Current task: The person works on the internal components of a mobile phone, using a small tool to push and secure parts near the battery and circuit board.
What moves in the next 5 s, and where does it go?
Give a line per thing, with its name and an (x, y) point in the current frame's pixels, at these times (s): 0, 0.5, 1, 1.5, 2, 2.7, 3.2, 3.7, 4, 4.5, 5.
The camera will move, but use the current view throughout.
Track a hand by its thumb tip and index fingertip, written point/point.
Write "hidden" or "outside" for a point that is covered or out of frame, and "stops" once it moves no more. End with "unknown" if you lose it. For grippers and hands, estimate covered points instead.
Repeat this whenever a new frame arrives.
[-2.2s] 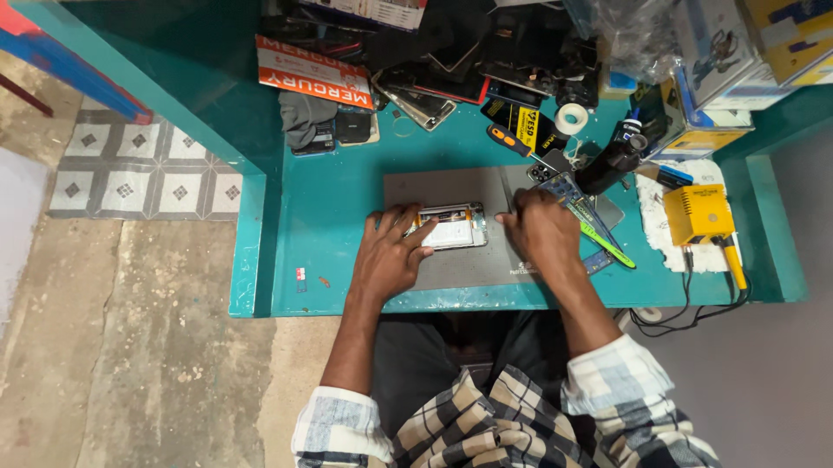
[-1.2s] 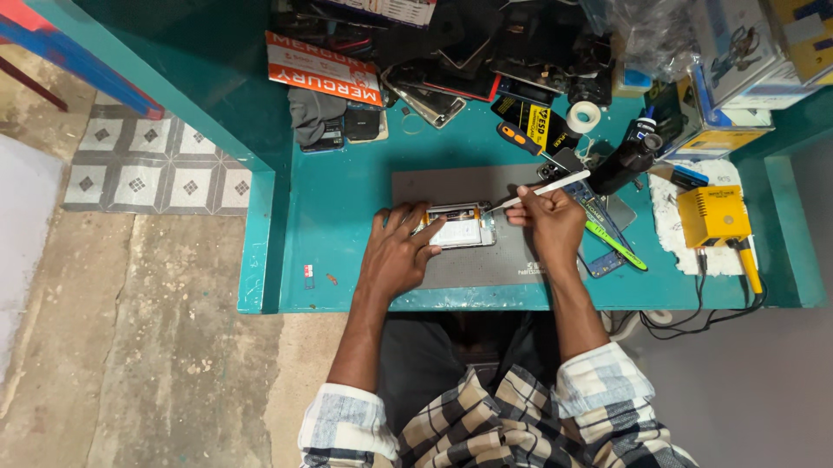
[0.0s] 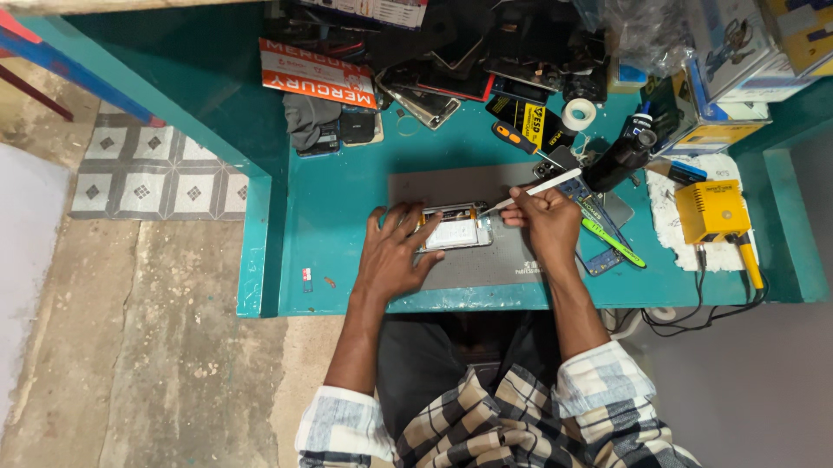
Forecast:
left hand: (445, 254)/(439, 214) (474, 239)/(471, 205) stops

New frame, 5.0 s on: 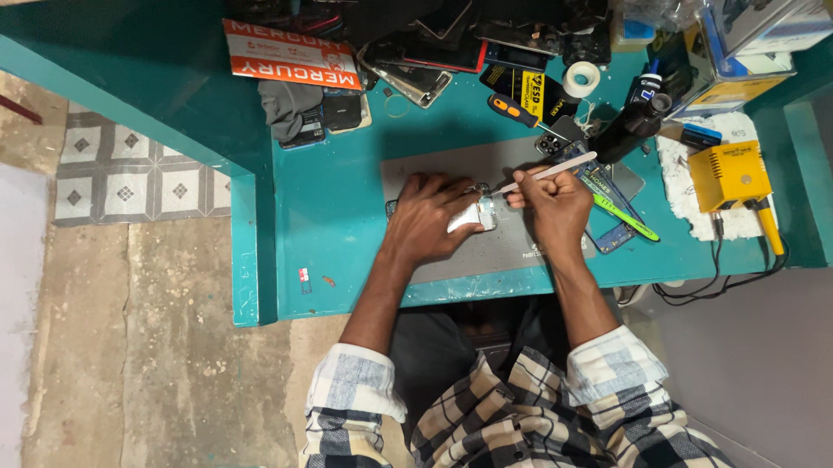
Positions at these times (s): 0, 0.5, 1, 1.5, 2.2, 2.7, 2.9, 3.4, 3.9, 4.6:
metal tweezers: (544, 174) (542, 175) (543, 174) (544, 174) (544, 174) (544, 175) (544, 174) (540, 176) (564, 172) (543, 184)
right hand: (520, 173)/(524, 174) (518, 174)/(522, 175) (518, 173)/(521, 174) (520, 173)/(524, 174) (519, 173)/(523, 175) (521, 172)/(525, 177) (521, 172)/(525, 175) (516, 174)/(520, 174) (539, 167)/(544, 165) (536, 195)/(550, 178)

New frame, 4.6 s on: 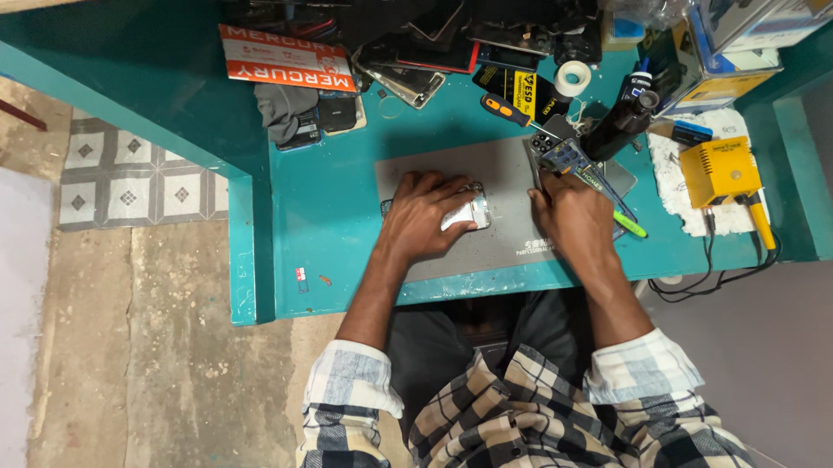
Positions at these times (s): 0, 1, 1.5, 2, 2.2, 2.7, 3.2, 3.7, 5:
right hand: (531, 194)/(545, 177) (488, 202)/(481, 194) (490, 203)/(481, 194) (493, 205)/(479, 193) (494, 204)/(480, 194) (492, 205)/(479, 194) (496, 209)/(479, 195) (493, 207)/(481, 194) (486, 195)/(488, 185)

